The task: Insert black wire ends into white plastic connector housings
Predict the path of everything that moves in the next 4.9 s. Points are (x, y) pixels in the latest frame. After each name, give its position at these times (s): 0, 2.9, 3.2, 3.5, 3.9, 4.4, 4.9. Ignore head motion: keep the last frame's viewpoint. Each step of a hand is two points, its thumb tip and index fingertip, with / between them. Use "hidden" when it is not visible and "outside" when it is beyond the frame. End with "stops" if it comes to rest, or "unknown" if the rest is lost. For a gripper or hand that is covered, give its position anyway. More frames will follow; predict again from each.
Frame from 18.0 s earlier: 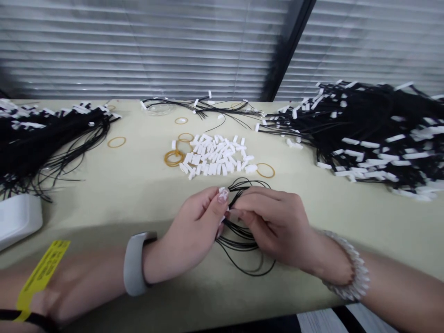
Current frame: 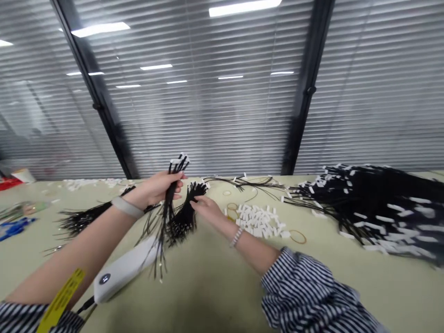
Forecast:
bunch of black wires with white connectors: (169, 199) (211, 243) (218, 245) (208, 234) (203, 233) (297, 243) (246, 264)
black wire harness with white connector: hidden (247, 224) (284, 224) (360, 257) (372, 266) outside (398, 308)
left hand: (186, 175)/(189, 180) (212, 211)/(219, 216) (226, 216)/(229, 215) (219, 209)/(220, 208) (211, 209)/(216, 210) (278, 212)/(284, 219) (238, 260)/(211, 229)

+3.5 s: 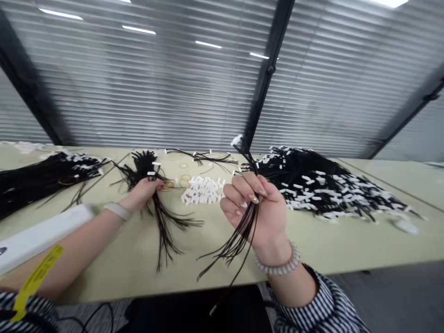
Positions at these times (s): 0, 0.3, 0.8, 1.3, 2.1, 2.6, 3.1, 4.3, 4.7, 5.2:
bunch of black wires with white connectors: (157, 203) (147, 201) (233, 204) (189, 225) (207, 230) (216, 218) stops
black wire harness with white connector: (254, 199) (257, 203) (346, 230) (275, 234) (262, 248) (288, 209) (265, 182) hidden (235, 249) (227, 240)
left hand: (165, 177)/(168, 177) (148, 173)/(152, 173) (213, 174)/(214, 178) (171, 217)/(147, 193) (190, 295)/(207, 249) (204, 281)/(225, 245) (205, 261)/(221, 239) (142, 329)/(125, 308) (141, 326)/(126, 310) (201, 247)/(206, 239)
right hand: (257, 178)/(259, 199) (261, 183)/(262, 206) (358, 242)/(361, 270) (271, 237)/(274, 252) (260, 237)/(261, 250) (288, 199)/(285, 211) (261, 178)/(258, 181) unknown

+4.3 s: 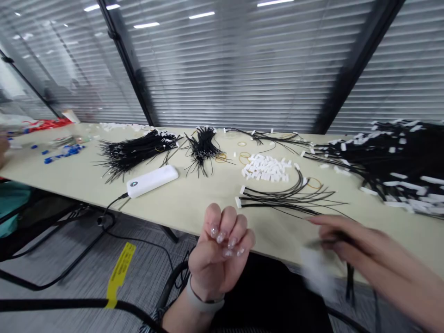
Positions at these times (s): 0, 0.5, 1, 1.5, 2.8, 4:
black wire harness with white connector: hidden (311, 232) (306, 217) (312, 209) (306, 209) (296, 207)
left hand: (234, 253)/(213, 236) (231, 252)/(214, 237) (276, 214)/(278, 209) (278, 202)/(278, 201) (267, 200)/(269, 199) (267, 201)/(265, 202)

